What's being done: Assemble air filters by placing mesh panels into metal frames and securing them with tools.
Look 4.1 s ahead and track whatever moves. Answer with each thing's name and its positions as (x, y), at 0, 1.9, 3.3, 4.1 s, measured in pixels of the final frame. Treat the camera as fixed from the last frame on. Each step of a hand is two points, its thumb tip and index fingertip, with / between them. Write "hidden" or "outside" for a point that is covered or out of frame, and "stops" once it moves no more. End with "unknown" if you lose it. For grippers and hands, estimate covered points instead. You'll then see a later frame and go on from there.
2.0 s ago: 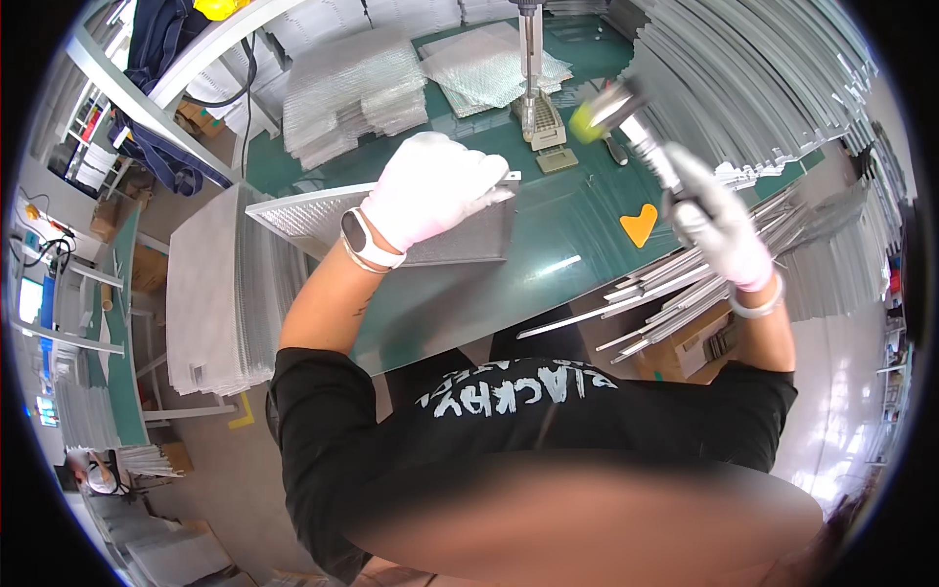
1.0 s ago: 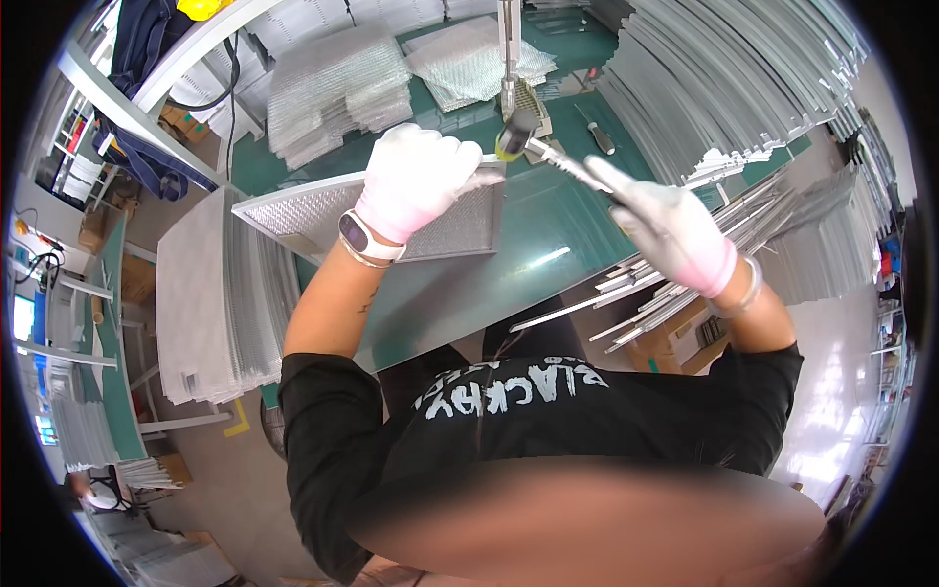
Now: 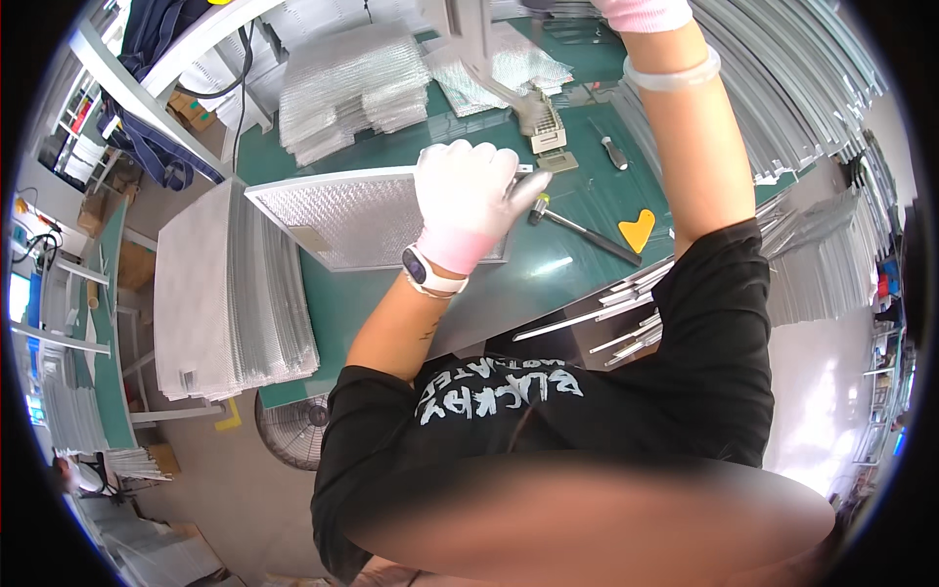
metal-framed mesh filter: (374, 220) (368, 249) (489, 338) (512, 351)
orange power driver with feeder attachment: (472, 22) (475, 44) (452, 167) (441, 213)
left hand: (532, 175)/(507, 177) (523, 259)/(503, 258) (472, 325)/(463, 303) (492, 349)/(486, 320)
right hand: outside outside (541, 109)/(514, 91) (442, 208)/(392, 138)

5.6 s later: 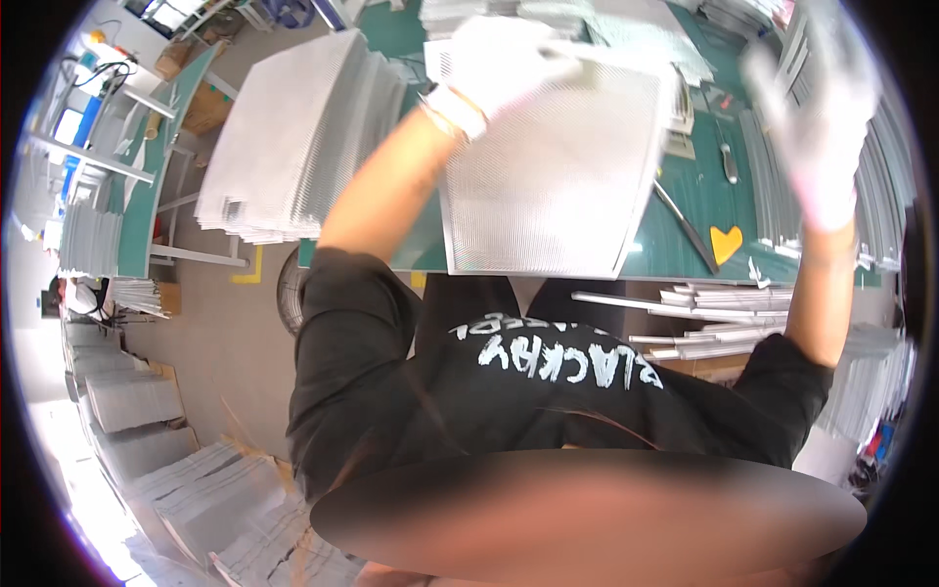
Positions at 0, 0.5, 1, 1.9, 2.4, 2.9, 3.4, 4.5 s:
metal-framed mesh filter: (549, 169) (885, 187) hidden hidden hidden hidden hidden hidden
fine notched mesh sheet: (276, 135) (257, 137) (202, 95) (512, 188) (510, 180) (508, 172) stops
left hand: (558, 76)/(533, 55) (280, 208)/(241, 182) (153, 120)/(165, 118) (519, 226)/(515, 181) unknown

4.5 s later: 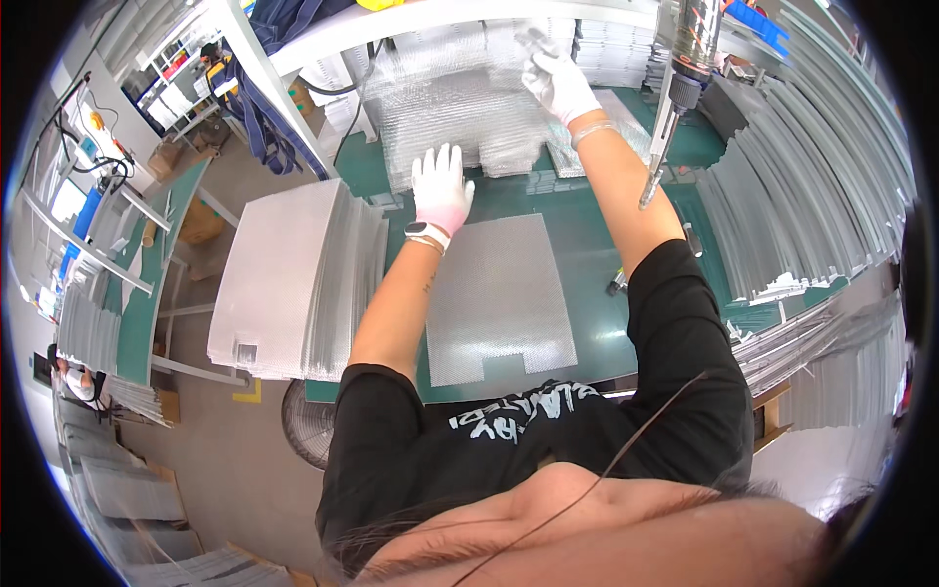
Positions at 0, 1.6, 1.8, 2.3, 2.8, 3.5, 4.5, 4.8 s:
notched expanded metal mesh sheet: (455, 85) (492, 285) (508, 278) (508, 278) (508, 278) hidden hidden hidden
shiny notched mesh sheet: (613, 125) (613, 125) (613, 125) (598, 126) (481, 212) (504, 282) (509, 321) (505, 324)
olive plastic latch: (644, 241) (644, 241) (644, 241) (644, 241) (644, 241) (644, 241) (650, 242) (647, 273)
left hand: (470, 182)/(457, 145) (456, 346)/(421, 311) (446, 344)/(410, 310) (465, 322)/(439, 280) (489, 304)/(483, 277) (476, 337)/(446, 300) (475, 366)/(464, 326) (510, 445)/(517, 439)
right hand: (534, 61)/(528, 47) (550, 346)/(562, 309) (568, 328)/(569, 302) (621, 122)/(655, 110) (546, 351)/(584, 277) (563, 322)/(578, 283) (639, 247)/(653, 236) (640, 283)/(641, 277)

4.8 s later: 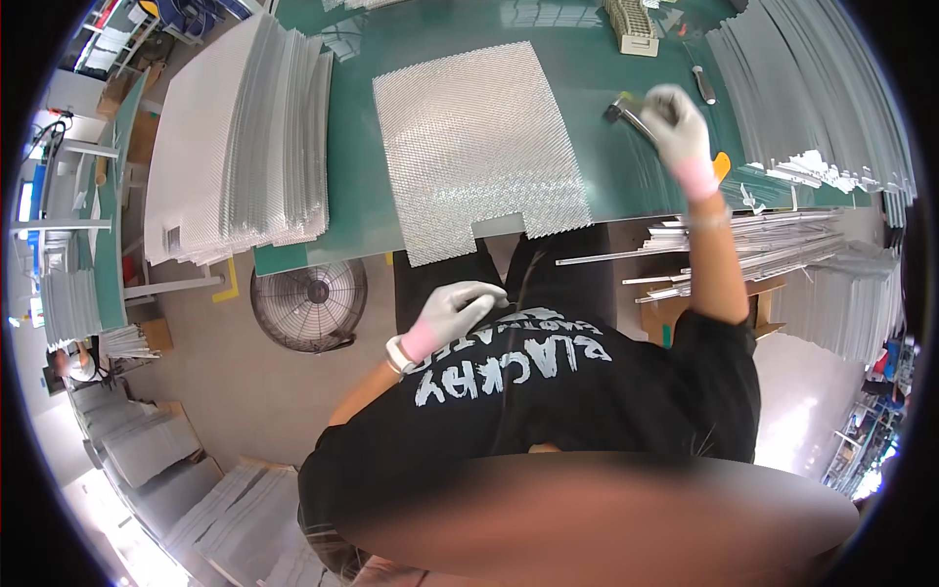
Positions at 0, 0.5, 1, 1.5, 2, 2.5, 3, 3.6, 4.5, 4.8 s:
shiny notched mesh sheet: (478, 147) (478, 147) (478, 147) (478, 147) (501, 161) (497, 178) (495, 177) (503, 190) stops
olive plastic latch: (656, 107) (507, 264) (498, 258) (499, 250) (545, 258) (556, 259) (545, 256) (553, 272) (562, 279) (566, 286)
left hand: (492, 302)/(501, 295) (469, 251)/(484, 254) (485, 260)/(494, 267) (471, 267)/(496, 260) (542, 228)/(552, 176) (540, 241)/(551, 201) (527, 235)/(541, 198) (528, 257)/(550, 223) stops
right hand: (648, 115)/(650, 109) (517, 259)/(497, 259) (528, 243)/(519, 263) (521, 250)/(515, 248) (559, 250)/(539, 252) (557, 242)/(549, 246) (542, 229)/(534, 229) (536, 269)/(535, 267) (547, 277)/(540, 277) (556, 272)/(541, 282)

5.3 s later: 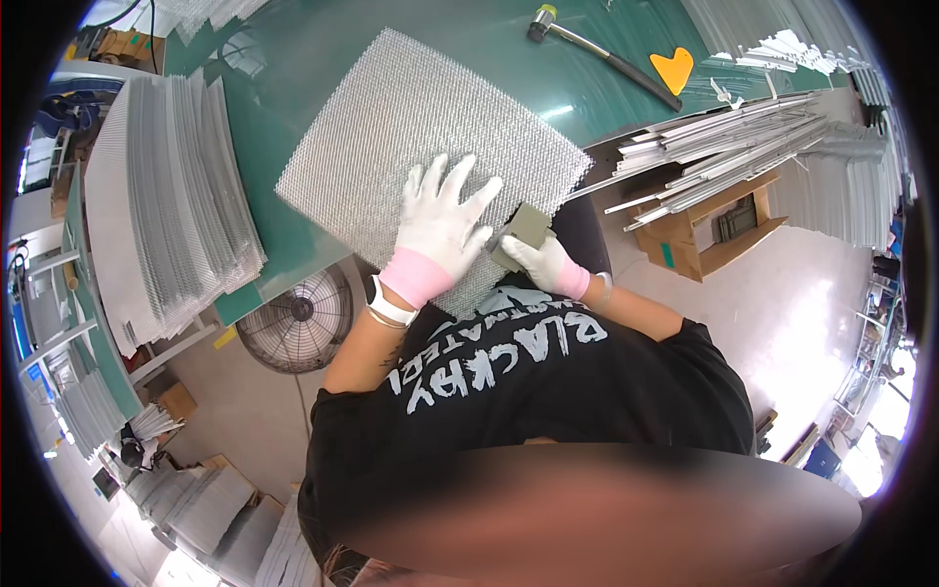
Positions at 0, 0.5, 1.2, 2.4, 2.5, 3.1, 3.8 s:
shiny notched mesh sheet: (430, 158) (429, 159) (429, 160) (433, 162) (433, 162) (419, 85) (396, 93)
olive plastic latch: (521, 236) (518, 235) (517, 236) (518, 232) (518, 232) (443, 164) (443, 164)
left hand: (485, 225)/(496, 179) (484, 232)/(497, 182) (482, 235)/(495, 183) (483, 233)/(494, 185) (484, 233)/(494, 185) (437, 160)/(454, 118) (220, 371)/(285, 338)
right hand: (503, 239)/(494, 243) (511, 226)/(503, 225) (505, 232)/(496, 233) (504, 227)/(500, 228) (506, 223)/(501, 226) (530, 226)/(509, 201) (729, 178)/(704, 162)

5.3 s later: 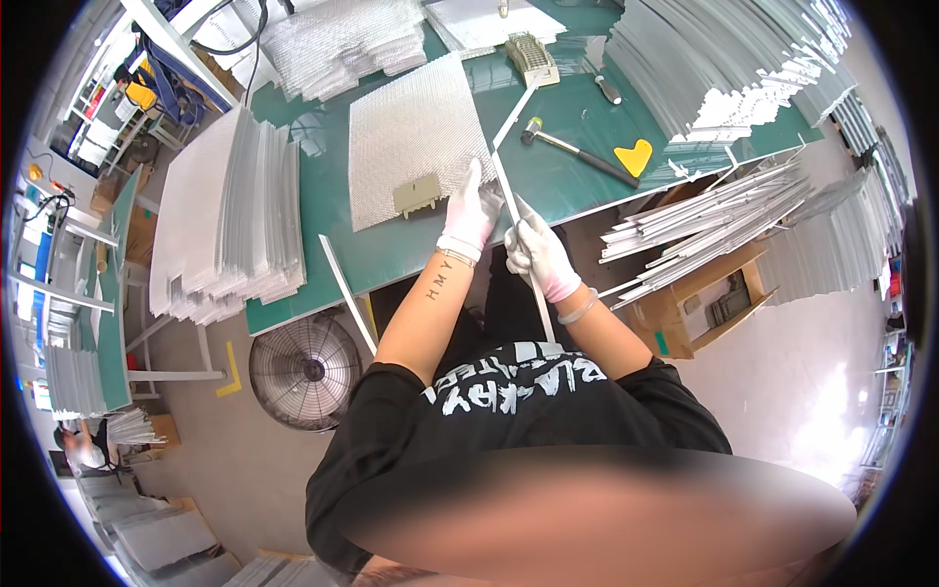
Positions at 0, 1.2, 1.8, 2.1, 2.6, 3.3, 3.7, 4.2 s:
shiny notched mesh sheet: (415, 142) (421, 142) (344, 127) outside outside (352, 63) (404, 131) (375, 97)
olive plastic latch: (417, 194) (446, 196) (404, 253) (363, 98) (397, 121) (411, 163) (433, 208) (408, 169)
bendable aluminum frame strip: (540, 301) (555, 273) (533, 329) (432, 225) (425, 212) (418, 196) (436, 214) (410, 171)
left hand: (483, 172)/(489, 160) (361, 219)/(353, 199) (285, 298)/(283, 269) (239, 158)/(235, 134) (321, 162)/(307, 148) (292, 149)/(274, 174) (350, 208)/(332, 198) (301, 169)/(298, 160)
right hand: (522, 220)/(512, 196) (508, 165)/(507, 165) (506, 177)/(494, 162) (486, 45)/(505, 54) (492, 81)/(491, 73) (499, 48)/(506, 47) (502, 135)/(499, 116) (524, 50)/(517, 44)

